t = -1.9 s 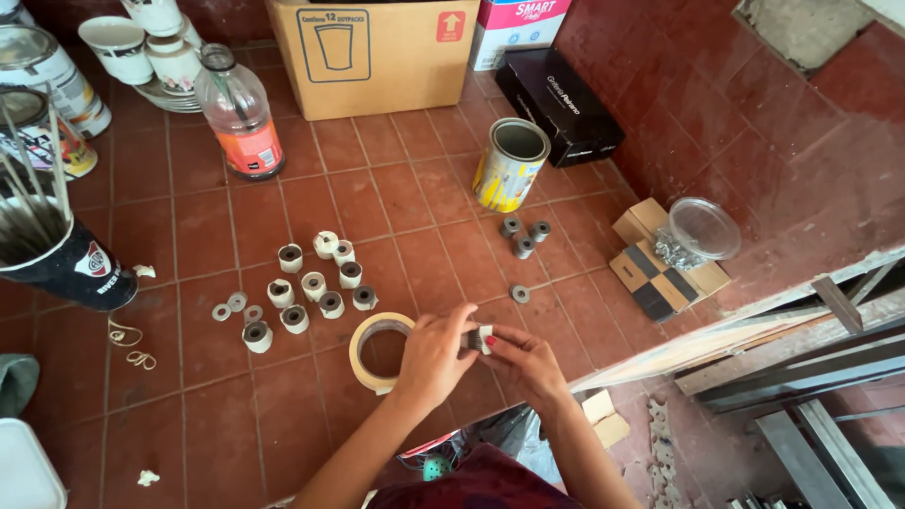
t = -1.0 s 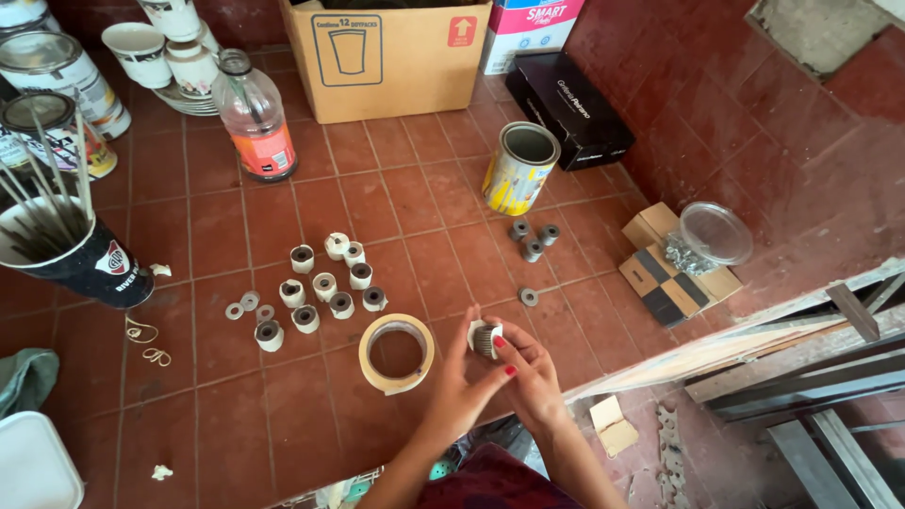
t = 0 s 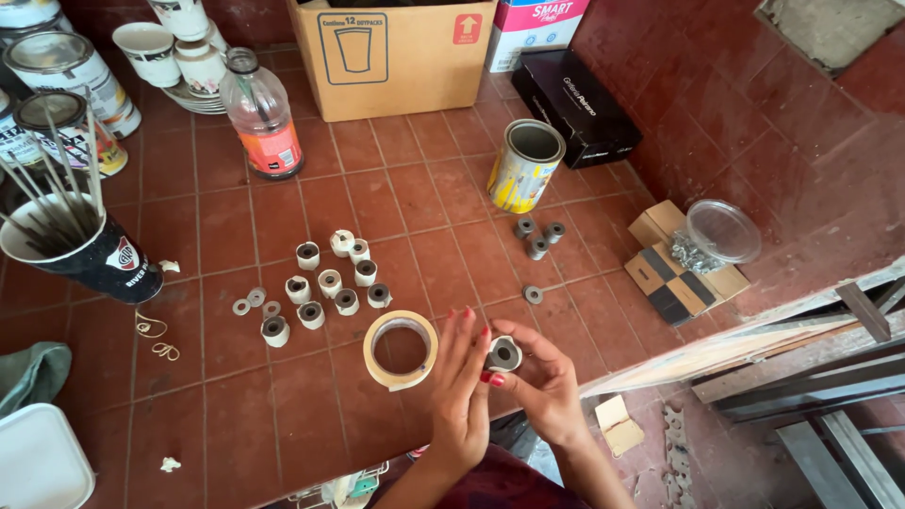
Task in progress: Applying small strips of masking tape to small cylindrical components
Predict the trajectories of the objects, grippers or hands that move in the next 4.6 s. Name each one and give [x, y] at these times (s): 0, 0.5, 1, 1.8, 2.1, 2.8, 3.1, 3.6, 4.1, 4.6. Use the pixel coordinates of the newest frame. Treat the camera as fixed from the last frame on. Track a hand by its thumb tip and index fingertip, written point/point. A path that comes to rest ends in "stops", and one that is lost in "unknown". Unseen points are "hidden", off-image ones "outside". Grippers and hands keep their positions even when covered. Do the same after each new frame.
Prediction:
stack of metal washers: [502, 355] [493, 358] [476, 372] [447, 358] [425, 363] [418, 349] [377, 352] [351, 379] [341, 391] [323, 386]
short creased masking tape strip: [505, 345] [500, 351] [478, 361] [448, 352] [431, 353] [475, 358] [512, 350] [518, 353] [521, 361] [521, 361]
left hand: [481, 375]/[487, 331] [495, 380]/[475, 333] [463, 390]/[466, 341] [456, 373]/[435, 346] [441, 374]/[424, 345] [422, 360]/[407, 333] [370, 362]/[367, 344] [344, 385]/[348, 376] [352, 397]/[304, 375] [299, 397]/[264, 371]
right hand: [493, 378]/[500, 326] [499, 370]/[497, 320] [481, 391]/[477, 357] [459, 371]/[455, 343] [449, 372]/[434, 355] [487, 342]/[480, 335] [530, 327]/[523, 324] [513, 326]/[517, 303] [360, 407]/[339, 379] [332, 394]/[334, 390]

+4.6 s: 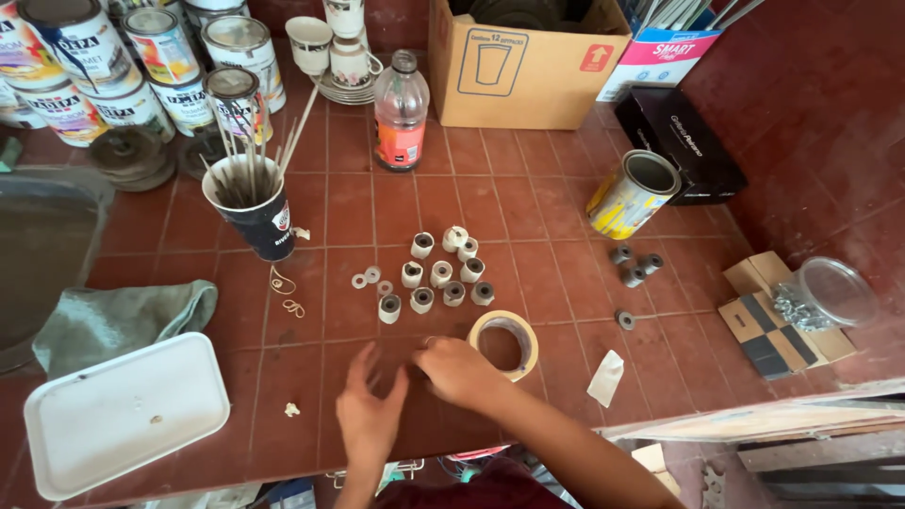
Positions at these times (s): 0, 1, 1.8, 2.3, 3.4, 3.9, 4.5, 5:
roll of masking tape: [502, 345] [500, 345] [554, 314] [597, 274] [581, 296] [538, 337] stops
masking tape strip: hidden hidden hidden [529, 302] [536, 310] [569, 308] [569, 316] [448, 355]
left hand: [403, 373]/[373, 343] [469, 416]/[465, 383] [502, 329]/[497, 321] [486, 307]/[484, 296] [554, 274]/[554, 283] [521, 252]/[582, 275] [500, 300]/[490, 293] [446, 360]/[444, 343]
right hand: [427, 377]/[428, 374] [524, 383]/[512, 371] [550, 363]/[539, 318] [574, 311]/[560, 275] [574, 298]/[556, 263] [578, 328]/[574, 315] [583, 316]/[584, 307] [502, 337]/[480, 321]

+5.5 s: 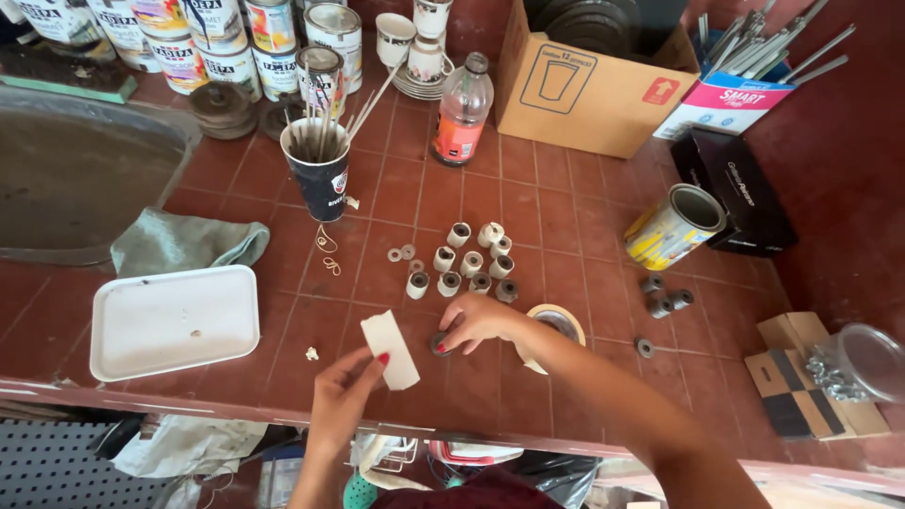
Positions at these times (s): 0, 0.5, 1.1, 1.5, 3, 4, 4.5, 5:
stack of metal washers: [440, 344] [436, 352] [472, 365] [478, 364] [474, 374] stops
masking tape strip: [390, 351] [384, 365] [437, 351] [454, 347] [444, 359] [457, 359] stops
left hand: [383, 361]/[384, 347] [379, 376]/[383, 363] [435, 360]/[444, 361] [454, 369]/[466, 364] [462, 374]/[459, 358] [454, 365]/[452, 371] [471, 378]/[448, 359] [472, 375]/[454, 347]
right hand: [441, 349]/[440, 334] [437, 371]/[438, 342] [467, 379]/[481, 354] [475, 377]/[491, 354] [470, 383]/[470, 358] [465, 384]/[466, 356] [473, 382]/[471, 348] [477, 384]/[497, 324]

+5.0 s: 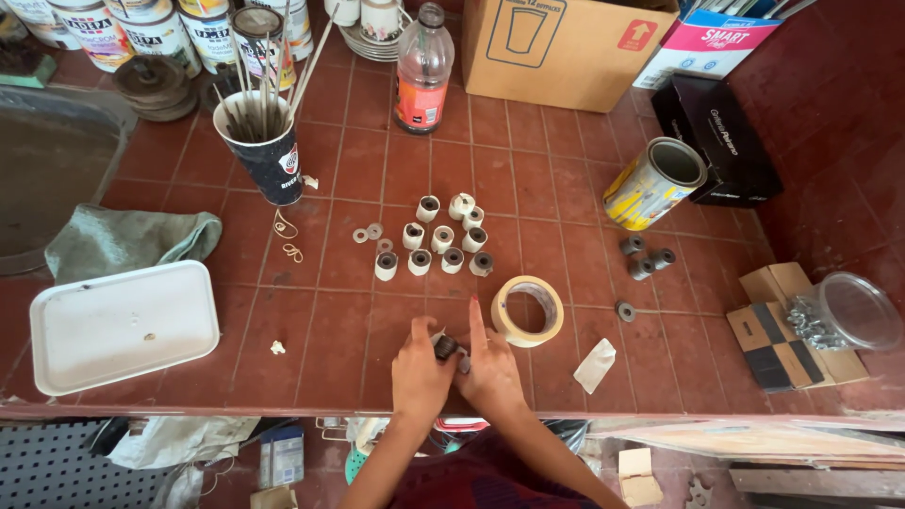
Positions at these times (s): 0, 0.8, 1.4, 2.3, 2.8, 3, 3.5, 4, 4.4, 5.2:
stack of metal washers: [450, 351] [451, 352] [458, 360] [436, 339] [425, 342] [423, 342] [420, 343] [412, 345] [416, 343] [411, 348]
masking tape strip: [438, 338] [445, 343] [440, 341] [432, 338] [439, 330] [439, 332] [436, 330] [423, 334] [423, 337] [407, 339]
left hand: [455, 355]/[435, 327] [446, 354]/[432, 324] [440, 357]/[443, 334] [433, 360]/[423, 326] [430, 356]/[418, 332] [422, 356]/[418, 336] [422, 358]/[409, 331] [416, 361]/[408, 336] [416, 361]/[403, 328] [401, 359]/[396, 320]
right hand: [462, 363]/[477, 301] [450, 367]/[468, 312] [449, 364]/[469, 308] [438, 354]/[433, 301] [458, 347]/[468, 311] [448, 344]/[449, 329] [430, 346]/[430, 338] [421, 349]/[417, 324] [428, 350]/[417, 328] [422, 351]/[407, 330]

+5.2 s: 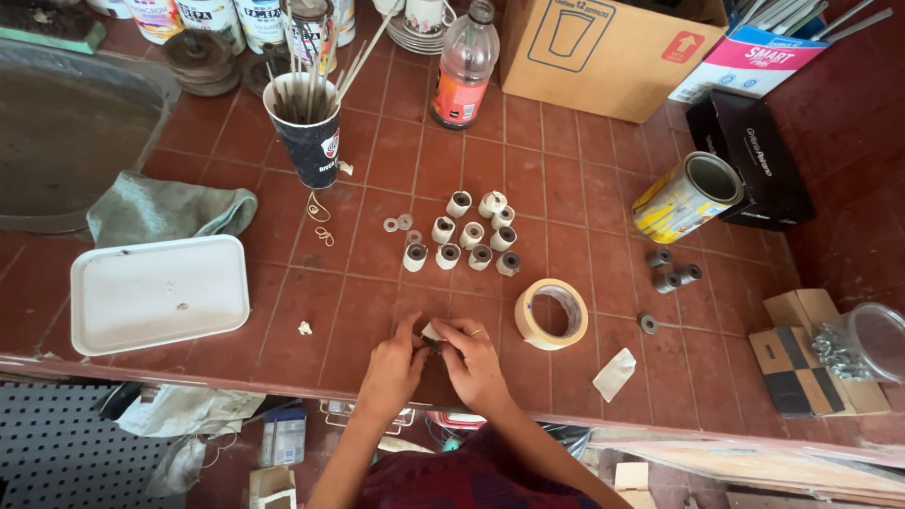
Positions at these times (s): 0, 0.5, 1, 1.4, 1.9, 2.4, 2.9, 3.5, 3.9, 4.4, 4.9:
stack of metal washers: [434, 341] [443, 335] [471, 342] [495, 344] [515, 341] [544, 342] [569, 342] [569, 342] [539, 348] [503, 319] [445, 308]
masking tape strip: [431, 332] [437, 327] [473, 338] [495, 341] [513, 346] [543, 346] [570, 342] [571, 339] [543, 343] [493, 327] [444, 313]
left hand: [423, 351]/[420, 312] [432, 342]/[428, 301] [472, 359]/[472, 316] [493, 350]/[498, 324] [513, 339]/[514, 316] [544, 338]/[539, 305] [568, 336]/[555, 311] [606, 364]/[581, 313] [580, 345]/[565, 329] [515, 316]/[511, 301] [462, 324]/[454, 275]
right hand: [446, 345]/[432, 323] [435, 350]/[435, 317] [470, 363]/[465, 330] [498, 356]/[485, 336] [519, 346]/[511, 326] [552, 346]/[551, 324] [576, 351]/[577, 324] [579, 337]/[564, 322] [552, 345]/[546, 335] [508, 320]/[501, 322] [480, 307]/[458, 302]

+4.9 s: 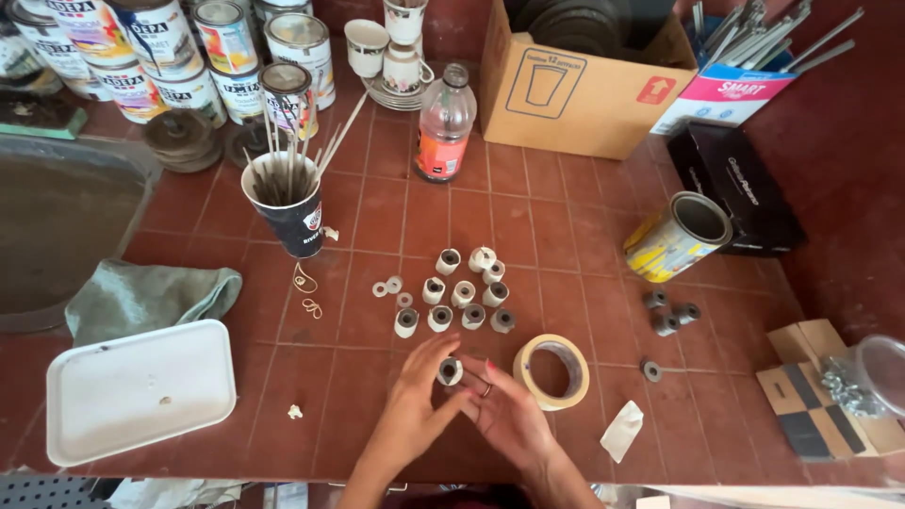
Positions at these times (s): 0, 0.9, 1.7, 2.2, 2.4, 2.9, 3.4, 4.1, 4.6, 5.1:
stack of metal washers: [450, 372] [443, 342] stops
roll of masking tape: [552, 372] [552, 372] [581, 405] [622, 372] [638, 378] [632, 394] [607, 417] [591, 316] [605, 324] [605, 324]
masking tape strip: [450, 376] [442, 346] stops
masking tape strip: hidden hidden hidden [552, 383] [555, 383] [566, 383] [566, 381] [567, 378] [578, 413] [616, 365]
left hand: [469, 391]/[457, 339] [463, 366]/[443, 326] [539, 397]/[539, 396] [517, 373]/[515, 379] [513, 369]/[511, 375] [538, 368]/[509, 299] [566, 403]/[567, 413] [552, 363]/[573, 355] outside/[634, 478] [604, 426]/[602, 396]
right hand: [486, 368]/[463, 363] [551, 400]/[545, 381] [568, 441]/[565, 402] [594, 413]/[599, 353] [604, 405]/[598, 374] [602, 396]/[595, 391] [594, 407]/[586, 413] [566, 337]/[578, 304] [587, 410]/[571, 403] [626, 380]/[626, 372]

